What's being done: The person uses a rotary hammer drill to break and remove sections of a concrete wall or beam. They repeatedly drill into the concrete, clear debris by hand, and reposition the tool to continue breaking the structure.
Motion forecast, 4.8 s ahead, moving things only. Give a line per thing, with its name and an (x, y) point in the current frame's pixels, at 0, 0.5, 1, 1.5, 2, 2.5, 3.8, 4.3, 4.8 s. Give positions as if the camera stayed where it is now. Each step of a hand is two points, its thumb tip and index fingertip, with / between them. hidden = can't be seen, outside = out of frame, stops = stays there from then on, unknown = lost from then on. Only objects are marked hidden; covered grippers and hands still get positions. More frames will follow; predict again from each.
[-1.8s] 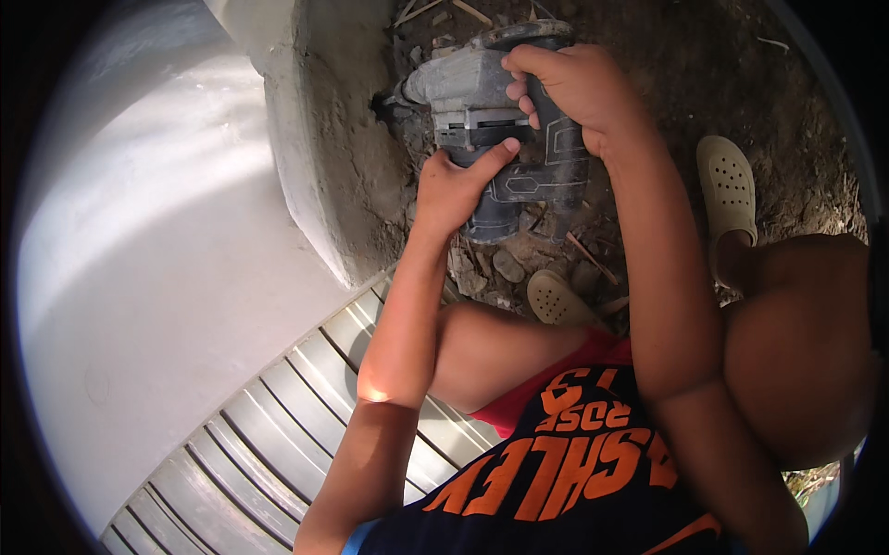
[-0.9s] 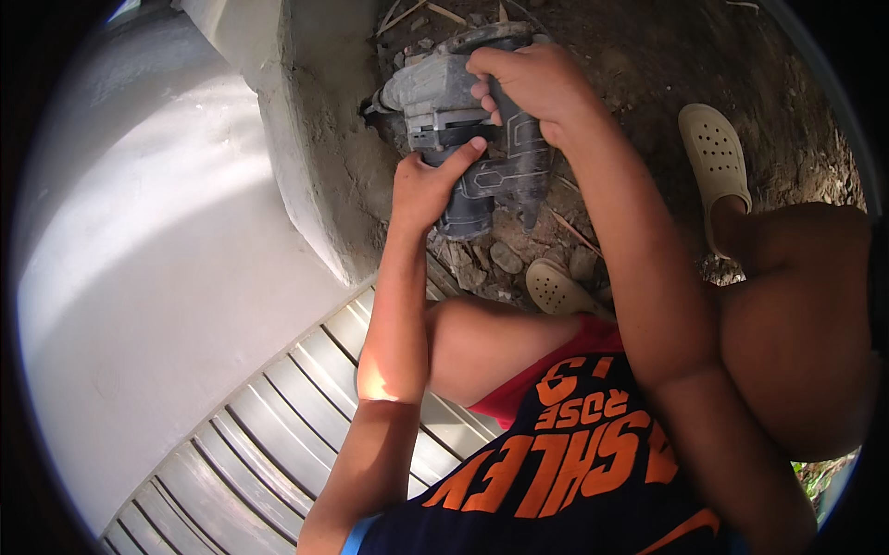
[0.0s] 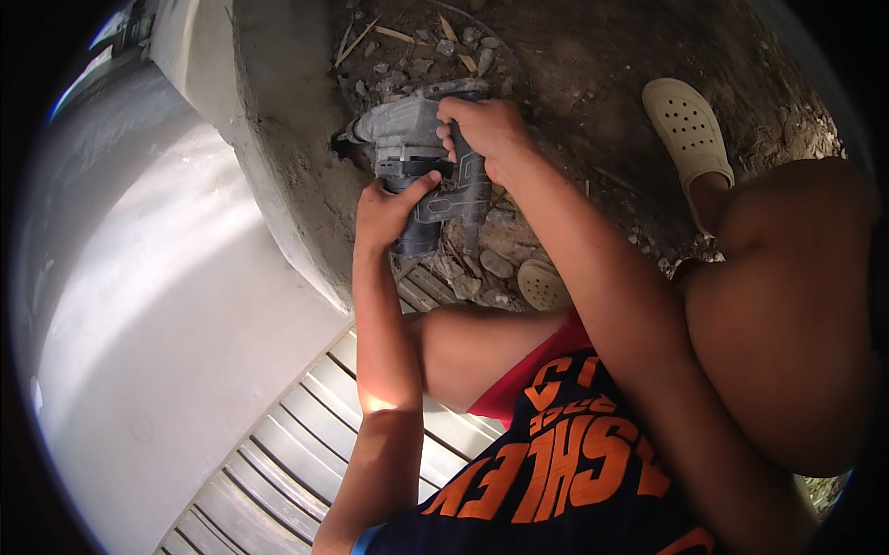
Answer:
gray and black rotary hammer drill: (417, 153) (405, 182) (368, 164) (390, 164) (386, 182) (422, 191) (382, 169) (306, 196) (133, 392)
left hand: (435, 181)/(412, 190) (411, 216)/(371, 209) (375, 193)/(349, 193) (408, 180)/(401, 191) (398, 205)/(378, 208) (427, 225)/(394, 216) (390, 192)/(363, 195) (323, 224)/(336, 227) (140, 418)/(163, 387)
right hand: (441, 113)/(443, 126) (442, 172)/(444, 178) (393, 151)/(394, 156) (383, 120)/(395, 132) (398, 150)/(400, 165) (457, 173)/(454, 182) (412, 150)/(413, 154) (283, 177)/(300, 183) (107, 393)/(111, 391)

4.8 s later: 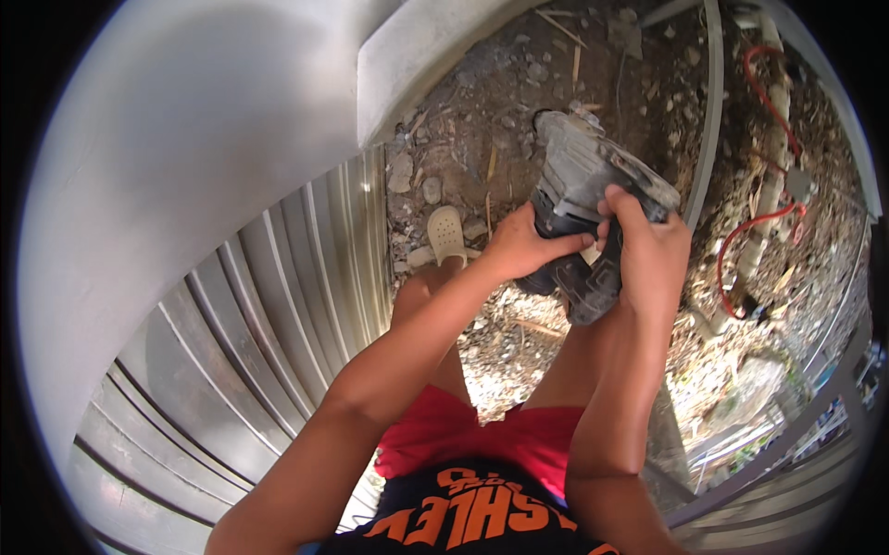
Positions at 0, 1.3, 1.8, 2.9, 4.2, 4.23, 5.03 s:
left hand: (589, 244)/(567, 213) outside outside outside outside outside outside

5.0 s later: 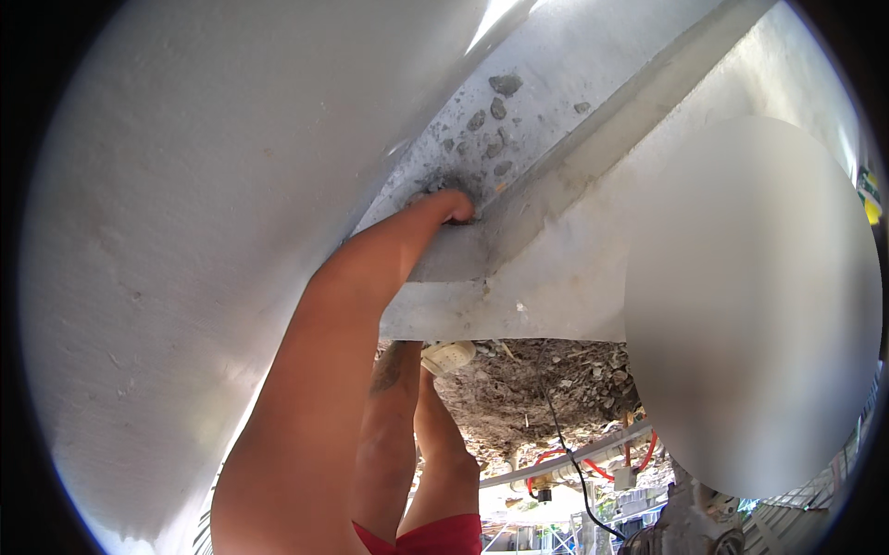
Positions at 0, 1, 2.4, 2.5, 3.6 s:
gray and black rotary hammer drill: (690, 524) hidden (423, 505) (428, 492) (412, 440)
left hand: (467, 218)/(462, 220) outside (412, 493)/(424, 477) (417, 482)/(426, 469) (401, 449)/(403, 432)

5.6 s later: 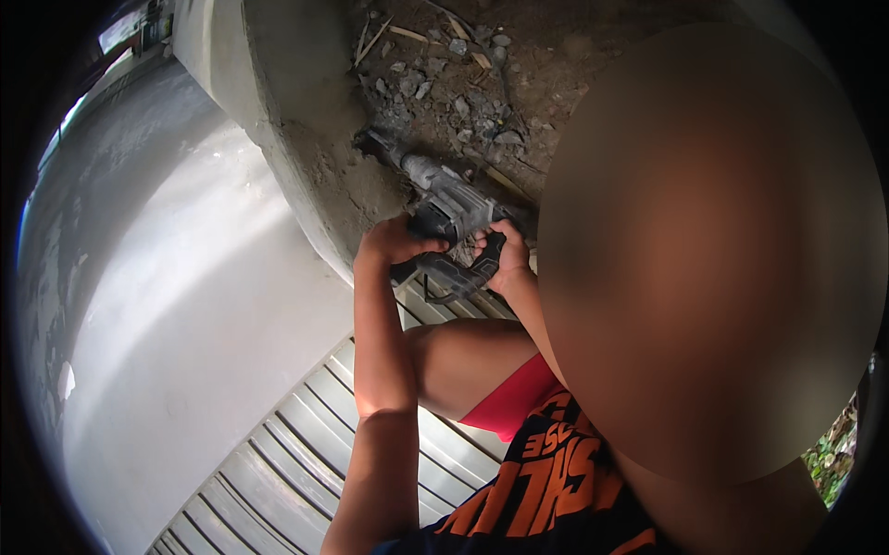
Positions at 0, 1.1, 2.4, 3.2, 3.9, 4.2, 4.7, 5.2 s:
gray and black rotary hammer drill: (447, 216) (441, 209) (406, 218) (402, 201) (414, 186) (422, 185) (474, 221) (449, 218)
left hand: (445, 251)/(410, 222) (434, 242)/(406, 216) (396, 242)/(374, 221) (392, 222)/(370, 206) (403, 203)/(382, 190) (419, 205)/(395, 191) (475, 252)/(435, 230) (442, 252)/(409, 217)
right hand: (496, 220)/(494, 228) (481, 222)/(478, 225) (441, 232)/(437, 240) (438, 213)/(435, 222) (450, 180)/(449, 186) (465, 181)/(463, 186) (516, 233)/(516, 235) (493, 222)/(491, 228)

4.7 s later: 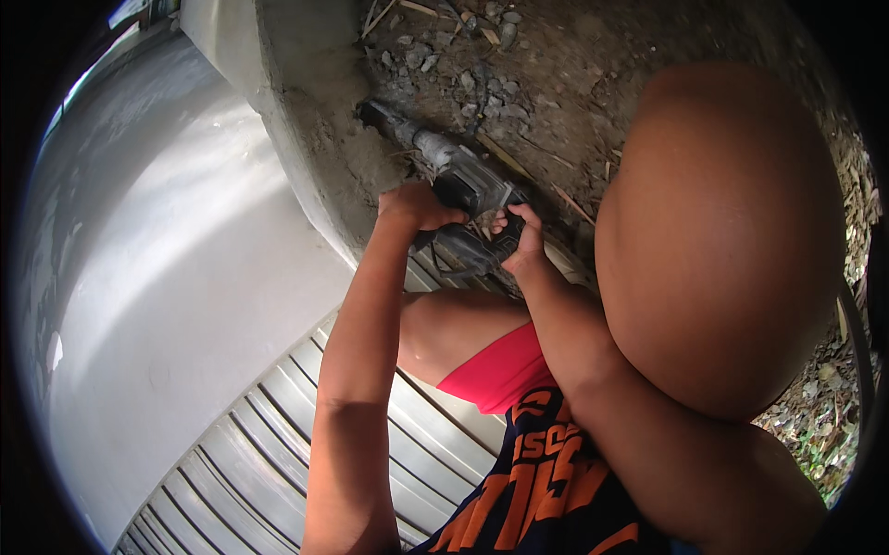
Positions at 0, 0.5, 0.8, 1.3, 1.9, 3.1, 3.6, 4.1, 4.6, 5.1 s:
gray and black rotary hammer drill: (465, 190) (439, 186) (397, 171) (400, 163) (401, 195) (432, 193) (418, 210) (398, 218) (416, 211) (417, 200)
left hand: (466, 220)/(425, 199) (431, 219)/(400, 186) (392, 210)/(376, 188) (396, 199)/(383, 187) (401, 224)/(387, 204) (432, 229)/(419, 205) (411, 239)/(394, 220) (388, 243)/(377, 224) (406, 235)/(390, 219) (408, 226)/(391, 208)
right hand: (510, 204)/(509, 207) (486, 190)/(483, 197) (427, 168)/(422, 176) (419, 163)/(415, 173) (424, 195)/(421, 200) (470, 196)/(471, 200) (455, 219)/(454, 227) (430, 227)/(430, 233) (449, 217)/(445, 225) (452, 211)/(449, 219)

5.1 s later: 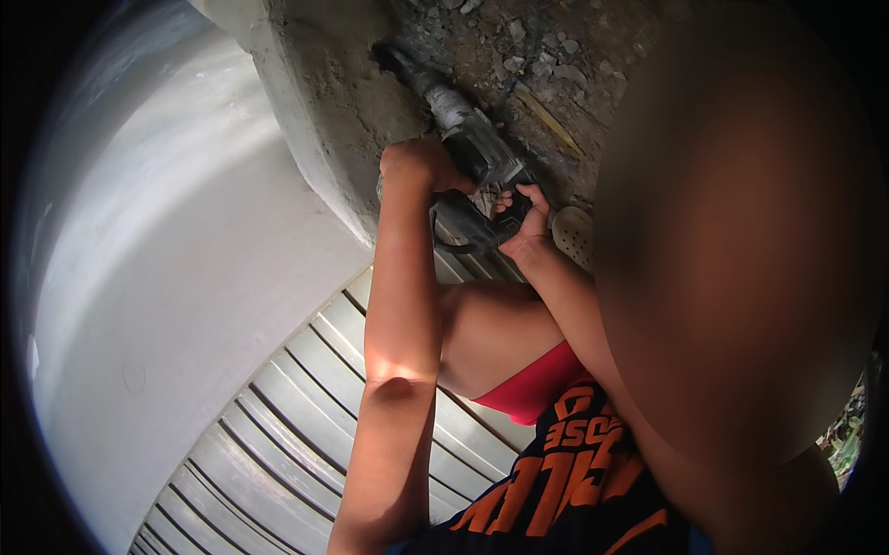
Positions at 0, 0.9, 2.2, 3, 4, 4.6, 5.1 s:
gray and black rotary hammer drill: (476, 164) (466, 145) (411, 115) (522, 137) (509, 133) (499, 137) (490, 129)
left hand: (468, 199)/(437, 171) (449, 182)/(423, 147) (445, 162)/(423, 129) (519, 187)/(463, 147) (501, 173)/(453, 131) (496, 175)/(459, 147) (486, 170)/(450, 144)
right hand: (521, 183)/(516, 193) (521, 153)/(515, 164) (399, 151)/(428, 148) (584, 148)/(573, 155) (565, 151)/(556, 158) (552, 155)/(545, 164) (546, 147)/(538, 157)

